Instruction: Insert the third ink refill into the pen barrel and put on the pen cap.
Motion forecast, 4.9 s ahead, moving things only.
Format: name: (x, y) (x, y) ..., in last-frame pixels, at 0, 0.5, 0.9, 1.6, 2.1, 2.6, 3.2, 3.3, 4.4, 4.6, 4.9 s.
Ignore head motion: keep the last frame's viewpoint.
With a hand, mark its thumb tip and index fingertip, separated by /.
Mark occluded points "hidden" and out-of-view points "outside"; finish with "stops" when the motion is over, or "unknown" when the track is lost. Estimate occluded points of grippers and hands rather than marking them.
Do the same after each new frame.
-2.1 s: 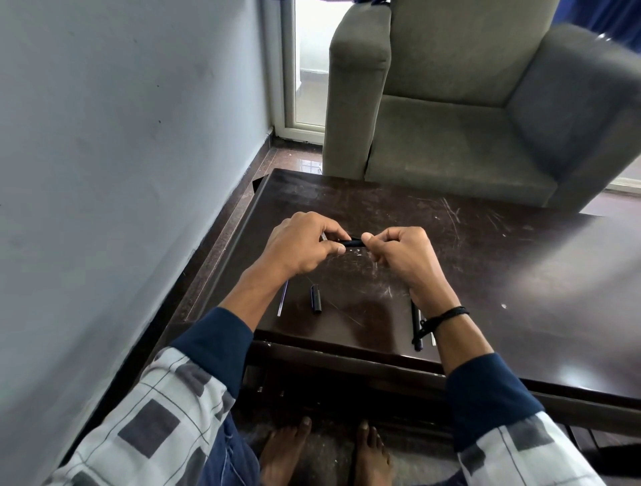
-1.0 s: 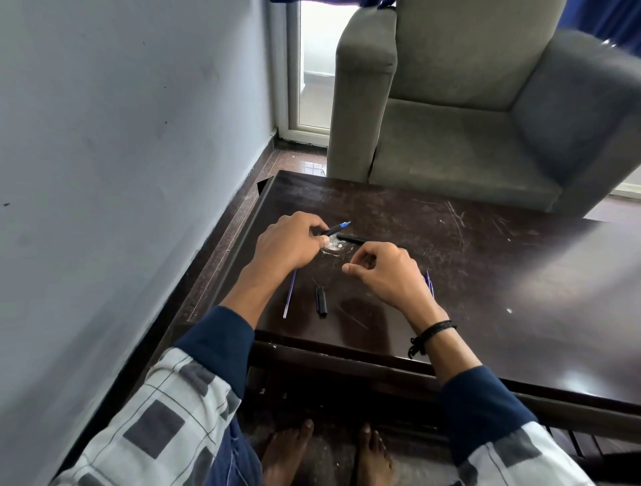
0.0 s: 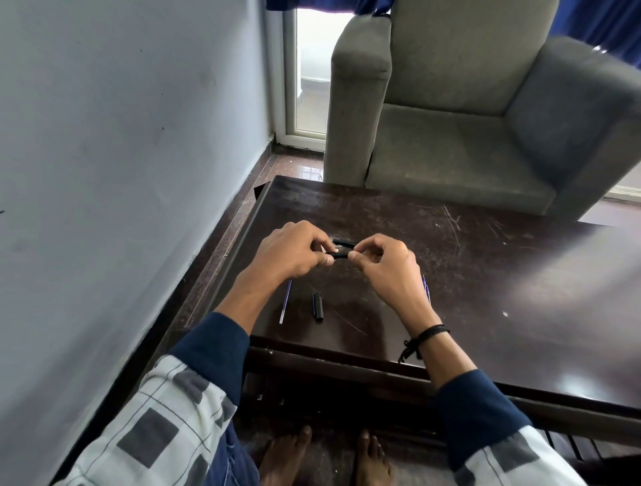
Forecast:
black pen with blue tip: (335, 255) (325, 243) (326, 245) (328, 245) (333, 253) (334, 257) (338, 262) (338, 262) (342, 255) (342, 253) (347, 246)
black pen cap with blue clip: (317, 307) (317, 307) (321, 307) (341, 287) (360, 268) (366, 264) (367, 256) (367, 255) (353, 252) (355, 251) (358, 244)
left hand: (334, 259)/(336, 248) (324, 248)/(321, 246) (326, 249)/(322, 246) (326, 250)/(322, 246) (331, 255)/(338, 248) (329, 259)/(335, 253) (331, 266)/(337, 260) (331, 266)/(338, 261) (344, 256)/(342, 261) (344, 253)/(343, 259) (348, 250)/(348, 246)
right hand: (353, 253)/(356, 254) (322, 297)/(326, 286) (315, 316)/(311, 296) (335, 286)/(330, 273) (363, 263)/(366, 255) (372, 258)/(375, 251) (375, 251)/(377, 246) (376, 251)/(378, 246) (362, 249)/(370, 247) (363, 251)/(372, 247) (369, 244)/(379, 241)

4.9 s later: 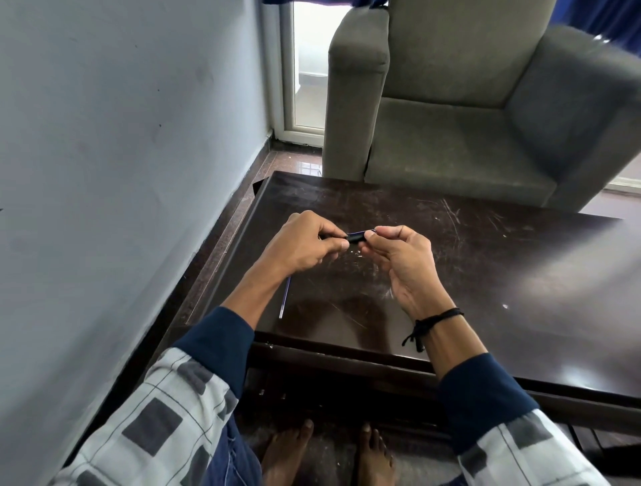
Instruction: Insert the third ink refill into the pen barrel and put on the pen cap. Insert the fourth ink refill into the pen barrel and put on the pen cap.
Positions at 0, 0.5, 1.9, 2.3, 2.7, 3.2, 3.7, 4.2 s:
black pen with blue tip: (346, 240) (346, 244) (363, 240) (361, 247) stops
black pen cap with blue clip: (357, 238) (357, 242) (391, 244) (386, 252) stops
black pen barrel: (413, 301) (413, 301) (413, 301) (413, 301) (413, 301) (408, 315) (384, 318) (368, 297)
black pen cap with blue clip: (415, 282) (415, 282) (415, 282) (411, 282) (407, 282) (403, 283) (378, 284) (353, 280)
left hand: (346, 244)/(347, 240) (346, 247)/(347, 246) (337, 236)/(340, 228) (334, 243)/(336, 237) (333, 231)/(335, 229) (337, 244)/(338, 245) (344, 263)/(345, 257) (349, 277)/(351, 271)
right hand: (367, 237)/(377, 234) (366, 242)/(377, 241) (404, 243)/(401, 238) (397, 256)/(394, 252) (404, 253)/(405, 251) (417, 307)/(406, 297) (396, 308)/(392, 294) (360, 289)/(365, 288)

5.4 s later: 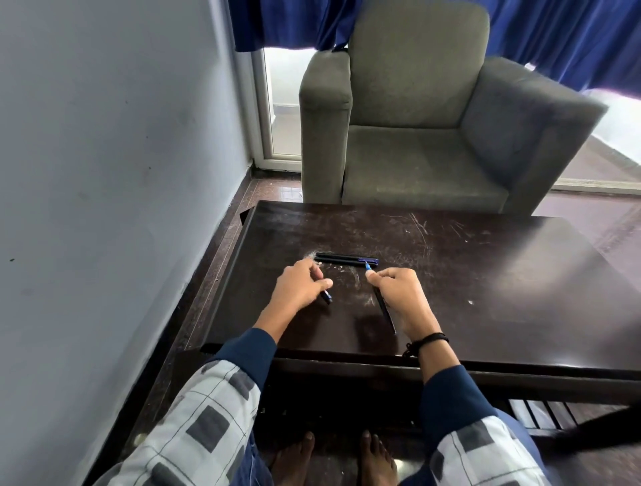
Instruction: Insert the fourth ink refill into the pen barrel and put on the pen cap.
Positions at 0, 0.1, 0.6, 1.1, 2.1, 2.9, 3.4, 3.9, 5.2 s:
black pen barrel: (386, 311) (376, 297) (354, 279) (347, 279) stops
black and blue pen tip section: (370, 271) (373, 267) (370, 270) (358, 276) (355, 276) (354, 278) (355, 278) hidden (355, 279)
left hand: (330, 282)/(320, 280) (335, 289)/(324, 283) (359, 267)/(352, 279) (350, 280)/(352, 278) (347, 278)/(347, 276) (347, 280)/(349, 280) stops
right hand: (368, 271)/(368, 285) (370, 269)/(369, 281) (374, 268)/(372, 272) (359, 269)/(358, 279) (358, 274)/(356, 278) (357, 275)/(355, 278) (356, 282)/(354, 277) (352, 275)/(353, 267) (355, 275)/(353, 275)

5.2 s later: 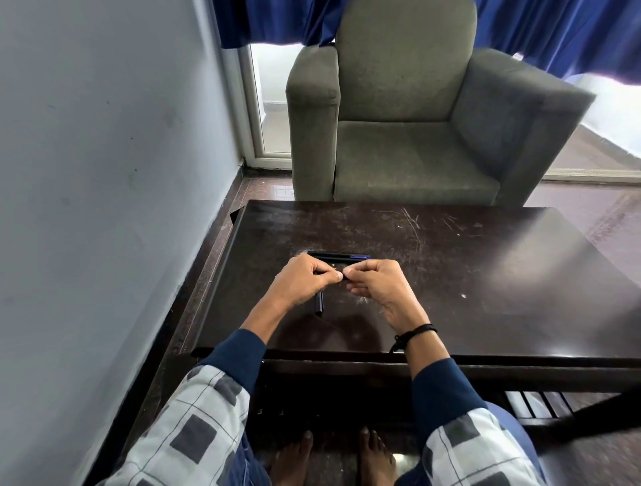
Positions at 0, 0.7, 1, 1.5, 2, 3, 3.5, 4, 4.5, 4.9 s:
black pen barrel: (337, 277) (336, 276) (337, 276) (336, 276) (330, 276) (322, 272) (327, 274) (315, 270) (277, 251) (278, 251)
black and blue pen tip section: (346, 277) (344, 276) (346, 276) (347, 275) (353, 272) (353, 310) stops
blue ink refill: hidden hidden hidden hidden (343, 274) (334, 269) (358, 262) (394, 253) (390, 271) (374, 288)
left hand: (340, 276)/(340, 280) (340, 275)/(338, 283) (340, 275)/(338, 284) (339, 276)/(339, 282) (337, 272)/(340, 279) (327, 271)/(336, 272) (333, 273)/(336, 281) (321, 267)/(329, 274) (280, 255)/(289, 248) (282, 255)/(290, 248)
right hand: (346, 273)/(343, 273) (344, 270)/(343, 273) (347, 270)/(345, 271) (346, 273)/(343, 264) (359, 274)/(356, 261) (342, 263)/(342, 272) (352, 263)/(353, 265) (390, 250)/(387, 256) (382, 269)/(386, 271) (371, 289)/(372, 290)

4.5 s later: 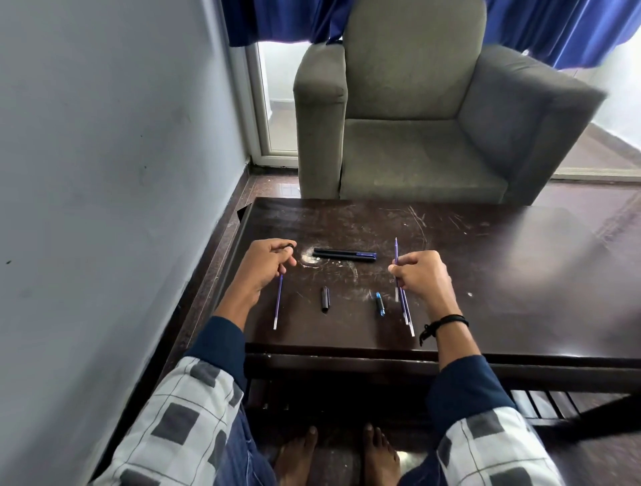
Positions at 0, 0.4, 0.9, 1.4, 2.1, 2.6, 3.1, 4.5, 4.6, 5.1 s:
black pen barrel: (284, 248) (285, 248) (287, 249) (263, 253) (272, 264) (282, 277) (286, 281) (292, 285) (292, 286) (299, 278)
blue ink refill: (397, 269) (381, 284) (409, 286) (409, 291) (410, 298) stops
blue ink refill: (278, 300) (278, 300) (278, 300) (278, 300) (297, 291) (327, 249) (342, 252) (320, 272) stops
left hand: (287, 251)/(296, 244) (289, 251)/(297, 245) (292, 252)/(299, 243) (266, 256)/(271, 252) (273, 268)/(280, 265) (298, 276)/(307, 271) (309, 279)/(317, 272) (309, 286)/(315, 281) (308, 288)/(314, 283) (311, 284)/(314, 277)
right hand: (389, 266)/(393, 268) (377, 287)/(378, 287) (413, 282)/(415, 279) (366, 279)/(363, 277) (297, 326)/(282, 323) (322, 269)/(316, 264) (332, 266)/(325, 262) (341, 273)/(329, 270) (340, 274)/(326, 270) (337, 281)/(329, 265)

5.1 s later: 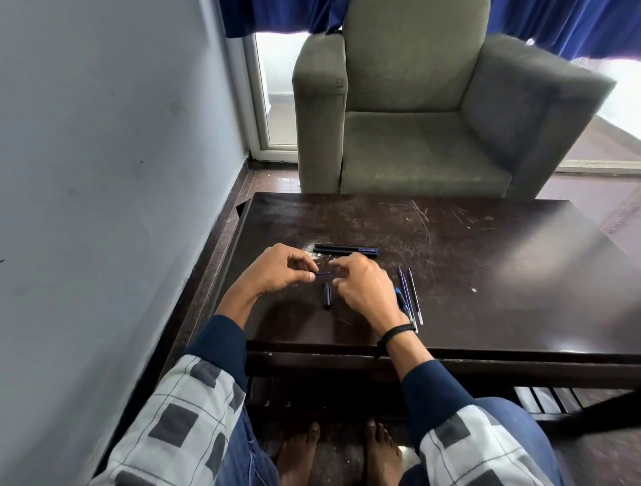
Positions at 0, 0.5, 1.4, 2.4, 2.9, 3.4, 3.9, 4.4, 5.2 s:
black pen barrel: (301, 275) (302, 273) (307, 271) (311, 269) stops
black and blue pen tip section: (400, 299) (382, 286) (350, 263) (332, 266) (330, 267) (330, 272) stops
right hand: (339, 277)/(331, 262) (411, 278)/(407, 275) (358, 259)/(362, 254) (342, 267)/(348, 260) (338, 265)/(342, 264) (335, 258)/(338, 279) (335, 262)/(336, 278) (334, 264)/(336, 275) (332, 270)/(333, 274)

